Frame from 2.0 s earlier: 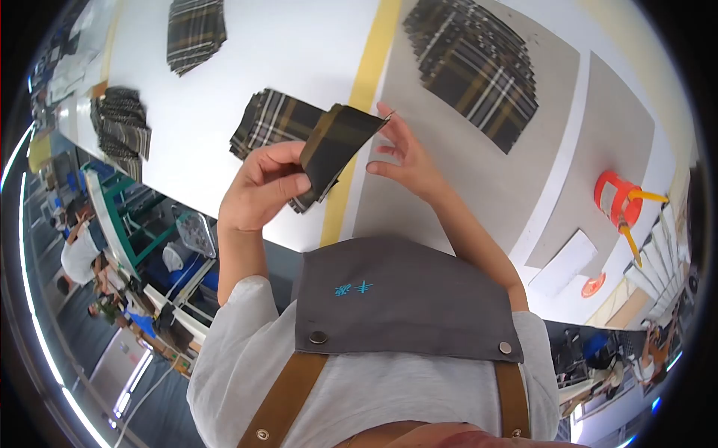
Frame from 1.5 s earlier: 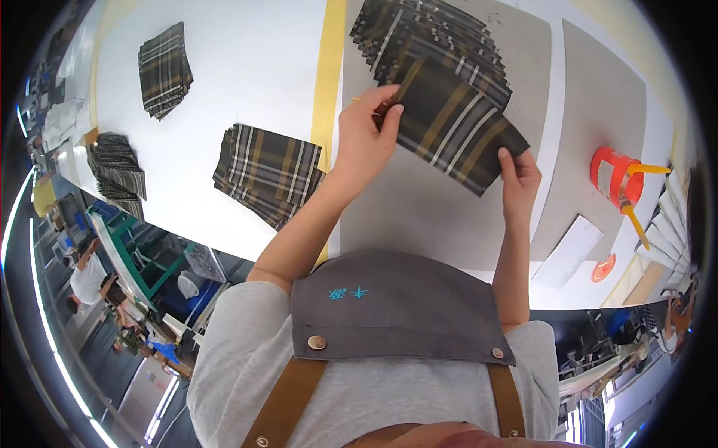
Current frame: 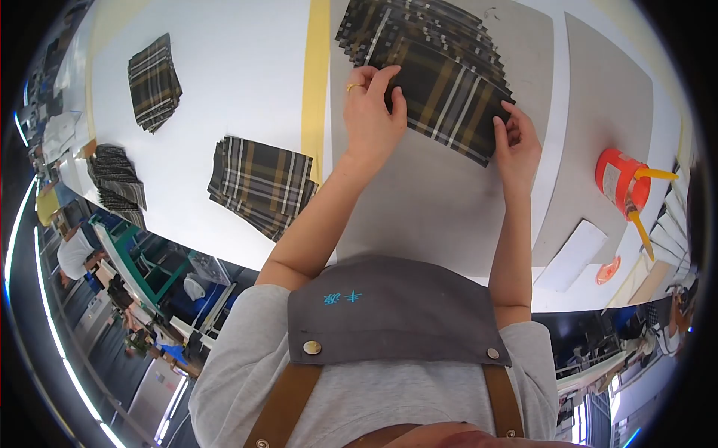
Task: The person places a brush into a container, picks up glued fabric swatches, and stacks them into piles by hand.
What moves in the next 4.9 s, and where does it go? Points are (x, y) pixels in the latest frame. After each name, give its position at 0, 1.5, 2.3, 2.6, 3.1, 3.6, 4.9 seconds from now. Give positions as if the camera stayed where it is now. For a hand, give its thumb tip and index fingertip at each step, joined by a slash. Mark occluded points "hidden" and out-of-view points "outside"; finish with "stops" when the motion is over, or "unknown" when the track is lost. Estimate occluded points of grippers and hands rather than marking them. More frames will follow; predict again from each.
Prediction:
dark plaid fabric swatch: (264, 177) (282, 216) (456, 117) (456, 115) (455, 112) (455, 110) (450, 113)
left hand: (394, 90)/(395, 68) (284, 219)/(285, 192) (408, 85)/(410, 72) (409, 83)/(410, 70) (408, 83)/(410, 71) (403, 86)/(393, 68) (389, 117)/(379, 124)
right hand: (497, 121)/(503, 105) (378, 216)/(382, 157) (505, 127)/(519, 110) (503, 127)/(510, 117) (502, 124)/(509, 116) (502, 123)/(509, 114) (497, 123)/(513, 109)

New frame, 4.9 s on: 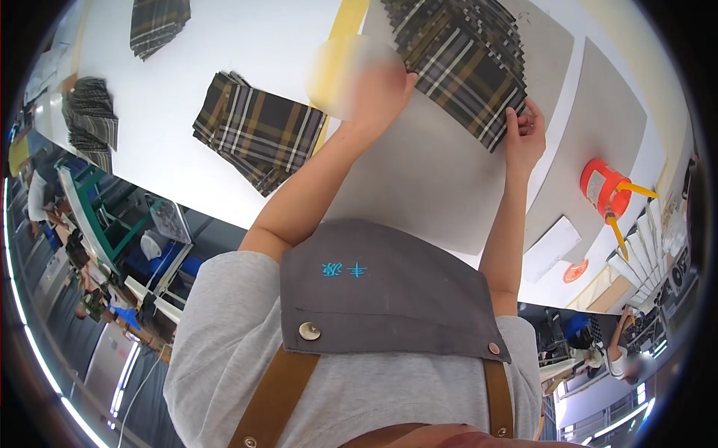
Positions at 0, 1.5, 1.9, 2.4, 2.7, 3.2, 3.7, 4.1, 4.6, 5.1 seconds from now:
dark plaid fabric swatch: (468, 90) (502, 103) hidden hidden hidden hidden hidden hidden hidden hidden
dark plaid fabric swatch: (269, 127) (362, 172) (482, 100) (477, 97) (478, 97) (479, 97) (477, 98) (469, 91) (478, 100) (478, 100)
dark plaid fabric swatch: hidden (246, 128) (246, 128) (246, 128) (246, 128) (246, 128) (246, 128) (246, 128) (252, 115) (255, 127)
left hand: (414, 78)/(400, 83) (366, 160)/(363, 153) (448, 62)/(445, 49) (452, 59)/(451, 48) (449, 59)/(449, 48) (450, 58)/(450, 47) (452, 61)/(451, 50) (432, 69)/(431, 46) (214, 118)/(194, 114) (251, 163)/(254, 146)
right hand: (509, 109)/(524, 101) (394, 183)/(394, 140) (519, 133)/(528, 123) (509, 130)/(519, 112) (508, 129)/(517, 113) (508, 129)/(518, 112) (508, 130)/(518, 114) (506, 126)/(517, 109) (478, 173)/(486, 156) (388, 220)/(397, 188)

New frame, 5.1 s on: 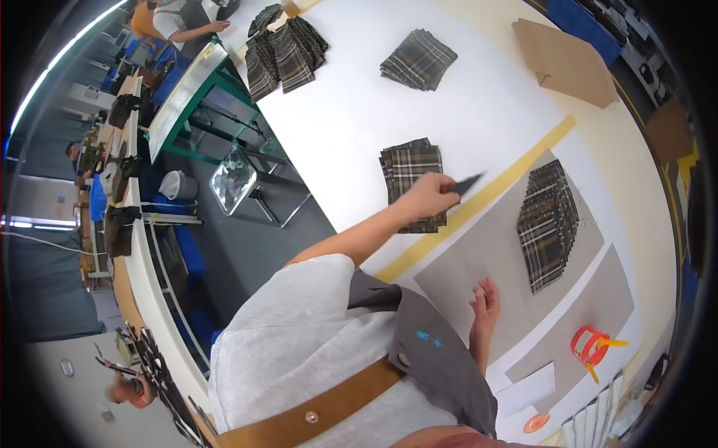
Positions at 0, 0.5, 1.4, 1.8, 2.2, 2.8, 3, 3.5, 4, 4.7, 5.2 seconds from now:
dark plaid fabric swatch: (460, 187) (509, 300) (548, 258) stops
dark plaid fabric swatch: (413, 174) (413, 174) (413, 174) (413, 174) (413, 174) (413, 174) (413, 174) (413, 174) (413, 174) (416, 188) (476, 210)
left hand: (456, 200)/(455, 195) (504, 284)/(507, 282) (540, 233)/(545, 225) (536, 234)/(540, 228) (536, 235)/(540, 229) (535, 234)/(539, 229) (536, 234)/(540, 228) (527, 242)/(536, 236) (439, 180)/(435, 159) (410, 156)/(407, 150) (468, 178)/(465, 179)
right hand: (480, 290)/(488, 278) (517, 319)/(518, 309) (557, 283)/(568, 278) (552, 283)/(558, 276) (552, 283)/(558, 278) (552, 283)/(557, 276) (551, 282)/(557, 276) (549, 283)/(553, 275) (553, 289)/(559, 282) (529, 290)/(532, 282) (493, 263)/(496, 248)

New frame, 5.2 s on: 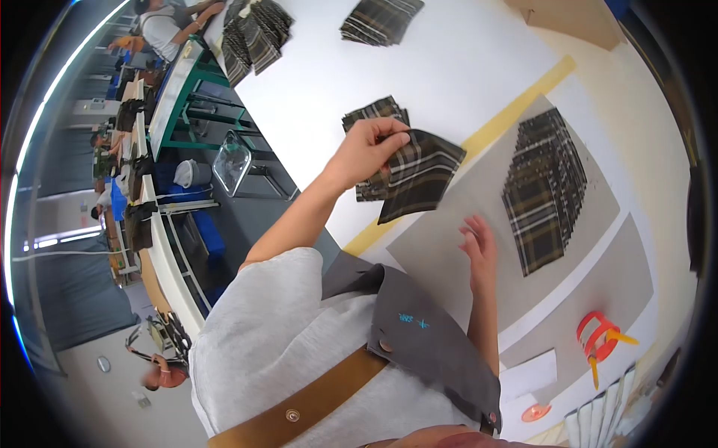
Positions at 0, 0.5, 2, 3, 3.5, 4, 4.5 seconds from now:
dark plaid fabric swatch: (421, 174) (457, 213) (528, 233) (528, 234) (528, 234) (528, 237) (534, 240)
left hand: (405, 136)/(407, 138) (427, 183)/(425, 184) (523, 204)/(530, 199) (522, 203)/(528, 197) (523, 203)/(528, 197) (521, 205)/(528, 196) (527, 243)/(542, 217)
right hand: (467, 234)/(474, 216) (485, 236)/(486, 230) (550, 264)/(557, 260) stops

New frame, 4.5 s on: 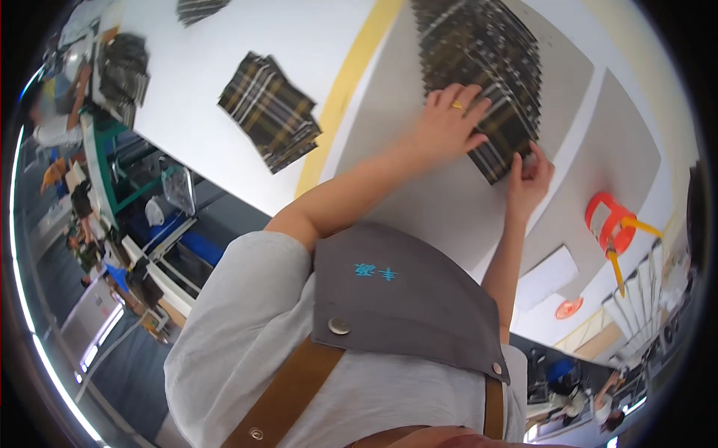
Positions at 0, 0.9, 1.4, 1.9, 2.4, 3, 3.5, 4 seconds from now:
dark plaid fabric swatch: (267, 105) (273, 99) (415, 166) (491, 136) (483, 130) (483, 132) stops
left hand: (481, 141)/(488, 103) (230, 97)/(218, 93) (383, 189)/(402, 183) (448, 115)/(442, 104) (443, 113)/(437, 97) (444, 113)/(439, 99) (490, 140)/(502, 106) (488, 149)/(496, 110)
right hand: (518, 155)/(531, 144) (502, 179)/(520, 165) (452, 196)/(437, 168) (527, 158)/(538, 149) (523, 155)/(545, 147) (522, 155)/(543, 147) (521, 157)/(543, 147) (522, 157)/(549, 146)

